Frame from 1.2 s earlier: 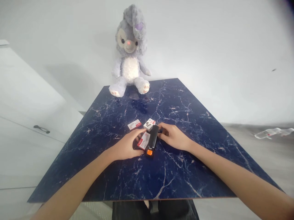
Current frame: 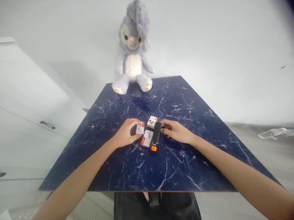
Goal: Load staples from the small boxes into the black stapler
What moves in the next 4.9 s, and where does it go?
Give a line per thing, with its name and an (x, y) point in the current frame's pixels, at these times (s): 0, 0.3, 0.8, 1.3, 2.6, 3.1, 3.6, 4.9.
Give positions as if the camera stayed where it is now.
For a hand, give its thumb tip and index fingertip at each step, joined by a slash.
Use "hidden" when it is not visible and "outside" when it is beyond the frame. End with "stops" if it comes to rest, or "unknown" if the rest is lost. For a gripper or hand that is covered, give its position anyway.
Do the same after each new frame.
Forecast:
black stapler with orange button: (156, 137) (156, 137) (157, 137) (158, 137) (157, 137) (165, 135) (193, 103) (195, 104)
red and white staple box: (140, 128) (146, 138) (147, 139) (148, 137) (148, 139) (157, 137) (186, 106) (190, 106)
small white box with black picture: (153, 122) (153, 122) (153, 122) (150, 122) (151, 126) (157, 124) (184, 98) (185, 98)
left hand: (140, 133)/(141, 125) (146, 149)/(150, 129) (148, 150)/(151, 125) (150, 147)/(150, 121) (147, 152)/(148, 122) (159, 148)/(157, 120) (189, 116)/(184, 96) (188, 114)/(186, 105)
right hand: (162, 130)/(159, 128) (161, 129)/(158, 127) (162, 127)/(158, 124) (166, 129)/(154, 116) (166, 127)/(159, 121) (171, 125)/(165, 120) (195, 100)/(196, 97) (199, 99)/(198, 97)

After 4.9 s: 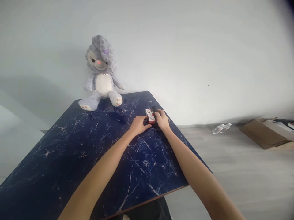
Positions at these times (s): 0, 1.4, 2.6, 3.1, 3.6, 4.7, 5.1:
black stapler with orange button: (155, 116) (154, 112) (153, 114) (153, 113) (152, 112) (146, 115) (117, 124)
red and white staple box: (151, 118) (149, 116) (147, 119) (148, 118) (148, 116) (143, 119) (113, 131)
small white box with black picture: (149, 112) (147, 111) (145, 114) (145, 114) (145, 111) (138, 115) (106, 126)
left hand: (151, 126)/(149, 117) (125, 142)/(128, 132) (123, 146)/(128, 136) (123, 145)/(127, 135) (122, 143)/(126, 133) (114, 138)/(119, 131) (73, 136)/(78, 133)
right hand: (156, 112)/(157, 110) (148, 120)/(149, 114) (147, 122)/(149, 115) (147, 122)/(150, 113) (147, 121)/(150, 112) (148, 116)/(147, 118) (119, 127)/(121, 129)

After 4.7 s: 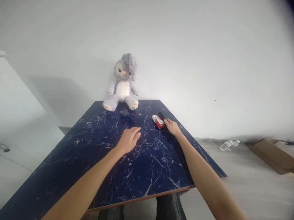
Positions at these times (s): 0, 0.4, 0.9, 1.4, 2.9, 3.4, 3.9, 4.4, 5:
black stapler with orange button: (163, 119) (138, 123) (105, 132) (101, 130) (101, 130) (101, 131) (100, 131) (105, 128) (105, 127)
red and white staple box: (159, 122) (134, 128) (97, 136) hidden (92, 134) (93, 136) (93, 132) (93, 131) (89, 127)
small white box with black picture: (155, 118) (129, 124) (97, 129) hidden (95, 126) stops
left hand: (139, 133)/(142, 129) (103, 128)/(105, 127) (88, 126)/(95, 127) unknown
right hand: (166, 120)/(163, 122) (141, 126)/(141, 128) (110, 130)/(110, 130) (99, 144)/(102, 132) (95, 141)/(104, 135) (105, 133)/(105, 133) (105, 133)/(106, 126) (111, 129)/(112, 125) (110, 127)/(112, 122)

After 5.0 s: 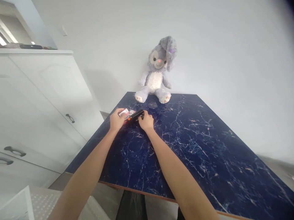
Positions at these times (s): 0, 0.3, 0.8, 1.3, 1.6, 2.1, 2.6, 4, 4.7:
black stapler with orange button: (136, 116) (136, 116) (135, 117) (138, 117) (136, 118) (137, 118) (137, 119) (142, 120) (143, 125)
red and white staple box: (124, 113) (123, 112) (123, 115) (125, 118) (124, 116) (123, 116) (123, 117) (136, 113) (139, 117)
left hand: (124, 114)/(124, 110) (124, 112)/(123, 109) (125, 114)/(127, 113) (127, 118)/(129, 116) (128, 118)/(128, 114) (128, 118)/(126, 113) (124, 117)/(122, 118) (132, 114)/(133, 111) (134, 117)/(136, 113)
right hand: (141, 117)/(143, 112) (140, 118)/(141, 113) (144, 119)/(142, 113) (144, 119)/(142, 113) (145, 120)/(142, 114) (147, 119)/(144, 114) (149, 121)/(145, 118) (151, 113)/(150, 112) (145, 114)/(147, 114)

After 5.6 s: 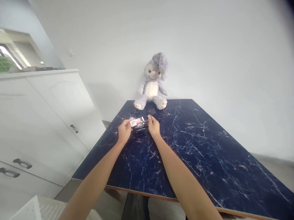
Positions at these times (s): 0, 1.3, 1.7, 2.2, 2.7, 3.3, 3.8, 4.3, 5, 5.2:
black stapler with orange button: (141, 128) (141, 128) (140, 127) (138, 126) (137, 125) (137, 126) (137, 125) (136, 124) (139, 126) (140, 126)
red and white staple box: (136, 122) (143, 122) (143, 123) (142, 127) (116, 124) (125, 130) hidden hidden hidden (127, 125)
left hand: (130, 123)/(132, 121) (139, 126)/(138, 122) (143, 129)/(141, 123) (142, 132)/(141, 121) (119, 122)/(117, 121) (121, 122)/(122, 122) (132, 130)/(130, 129) (133, 131)/(131, 129) (133, 124)/(133, 129) (127, 123)/(126, 124)
right hand: (149, 117)/(147, 116) (148, 117)/(148, 118) (148, 118)/(145, 119) (146, 119)/(144, 119) (152, 124)/(153, 118) (150, 124)/(152, 118) (146, 125)/(147, 118) (144, 126)/(144, 120) (149, 124)/(149, 121) (149, 124)/(149, 120)

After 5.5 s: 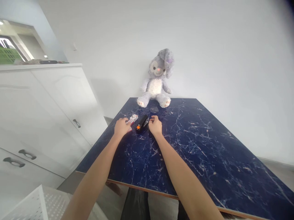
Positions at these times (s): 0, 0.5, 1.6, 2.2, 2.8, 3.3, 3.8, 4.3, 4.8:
red and white staple box: hidden hidden hidden hidden hidden (148, 119) (150, 127) stops
red and white staple box: (130, 122) (131, 122) (136, 124) (136, 123) (146, 134) stops
small white box with black picture: (134, 117) (134, 117) (134, 117) (134, 117) (134, 117) (134, 117) (134, 117) (134, 118) (142, 120)
left hand: (130, 122)/(129, 120) (134, 121)/(132, 119) (135, 125)/(136, 123) (132, 125)/(134, 116) (134, 126)/(138, 122) (145, 124)/(145, 120) (141, 126)/(143, 119) (137, 120)/(137, 116) (140, 122)/(145, 122)
right hand: (152, 122)/(151, 117) (152, 121)/(151, 118) (153, 120)/(151, 118) (151, 121)/(150, 117) (153, 117)/(151, 117) (157, 116)/(153, 117) (149, 127)/(151, 125) (150, 125)/(151, 125) (151, 128)/(150, 123)

